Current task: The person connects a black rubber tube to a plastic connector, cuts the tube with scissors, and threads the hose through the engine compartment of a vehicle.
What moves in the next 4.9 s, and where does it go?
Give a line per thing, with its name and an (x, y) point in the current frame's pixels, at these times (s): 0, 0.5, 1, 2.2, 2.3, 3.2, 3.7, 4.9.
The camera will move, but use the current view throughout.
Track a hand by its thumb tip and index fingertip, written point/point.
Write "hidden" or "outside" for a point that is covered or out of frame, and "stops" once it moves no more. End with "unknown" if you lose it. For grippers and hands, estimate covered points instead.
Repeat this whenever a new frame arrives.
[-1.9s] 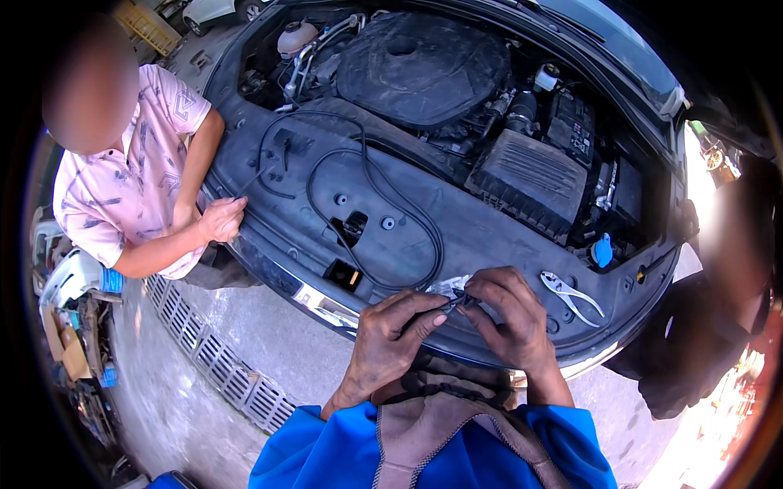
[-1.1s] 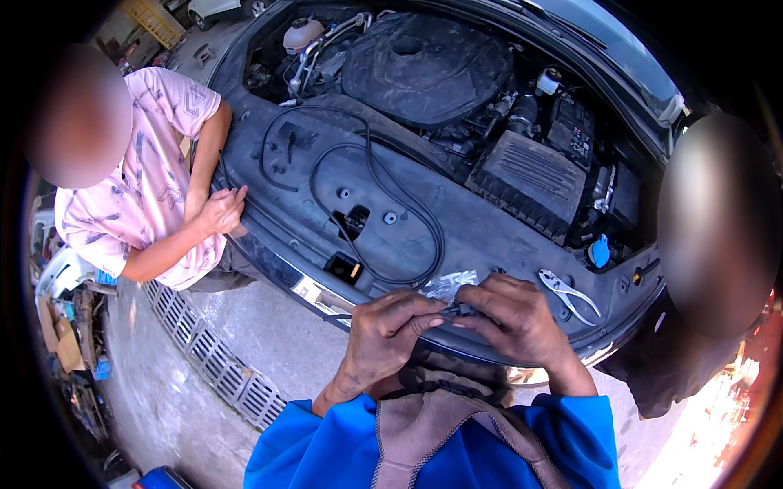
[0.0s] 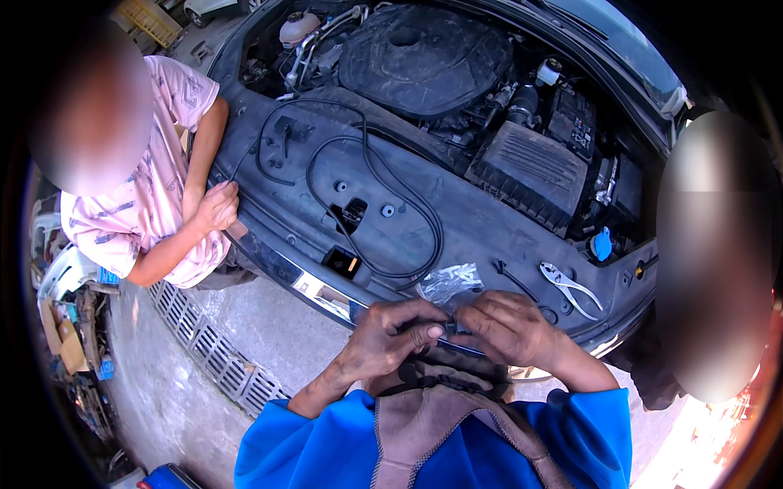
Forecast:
short black rubber tube with plastic connector: (443, 325) (442, 384) (445, 392) (445, 378) (445, 378) (452, 357) (453, 352) (430, 282)
left hand: (442, 332)/(443, 328) (445, 391)/(449, 390) (439, 402)/(445, 390) (442, 391)/(439, 381) (440, 392)/(438, 381) (457, 364)/(455, 361) (449, 362)/(450, 348) (431, 244)/(458, 266)
right hand: (456, 338)/(461, 314) (476, 387)/(461, 366) (455, 399)/(456, 389) (462, 389)/(468, 383) (461, 388)/(467, 384) (471, 367)/(471, 340) (467, 358)/(462, 344) (509, 269)/(484, 278)

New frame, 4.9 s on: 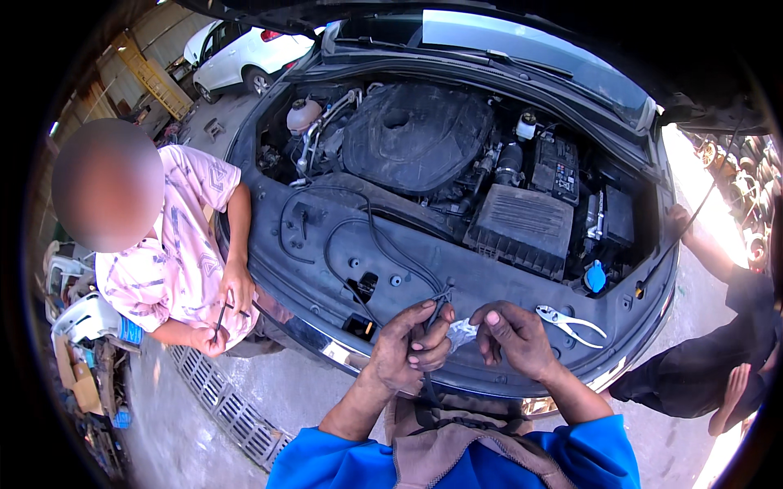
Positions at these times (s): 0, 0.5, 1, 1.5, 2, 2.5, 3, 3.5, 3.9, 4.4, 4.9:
short black rubber tube with plastic connector: (427, 333) (442, 324) (446, 337) (451, 347) (445, 346) (428, 344) (456, 337) (472, 328) (478, 281) (519, 299) (620, 313)
left hand: (425, 302)/(449, 317) (443, 274)/(451, 273) (459, 300)/(456, 294) (465, 335)/(461, 321) (431, 293)/(457, 288) (433, 291)/(459, 310) (468, 342)/(467, 345) (463, 337)/(466, 326) (475, 293)/(477, 281) (440, 330)/(451, 338) (602, 339)/(598, 347)
right hand: (491, 314)/(475, 326) (451, 333)/(450, 317) (447, 335)/(450, 327) (450, 335)/(456, 322) (444, 353)/(448, 346) (481, 317)/(485, 297) (486, 350)/(476, 324) (486, 338)/(481, 334) (502, 280)/(499, 287) (604, 277)/(589, 291) (651, 301)/(640, 291)

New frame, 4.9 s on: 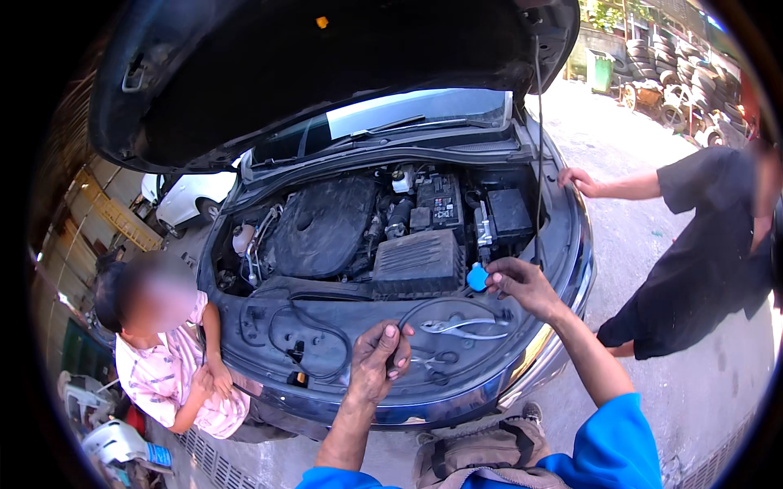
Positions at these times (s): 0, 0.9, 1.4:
short black rubber tube with plastic connector: (438, 301) (599, 192) (528, 130)
left hand: (389, 326)/(410, 335) (576, 207)/(572, 211) (542, 194)/(537, 194)
right hand: (494, 275)/(488, 272) (627, 206)/(619, 207) (555, 149)/(552, 157)

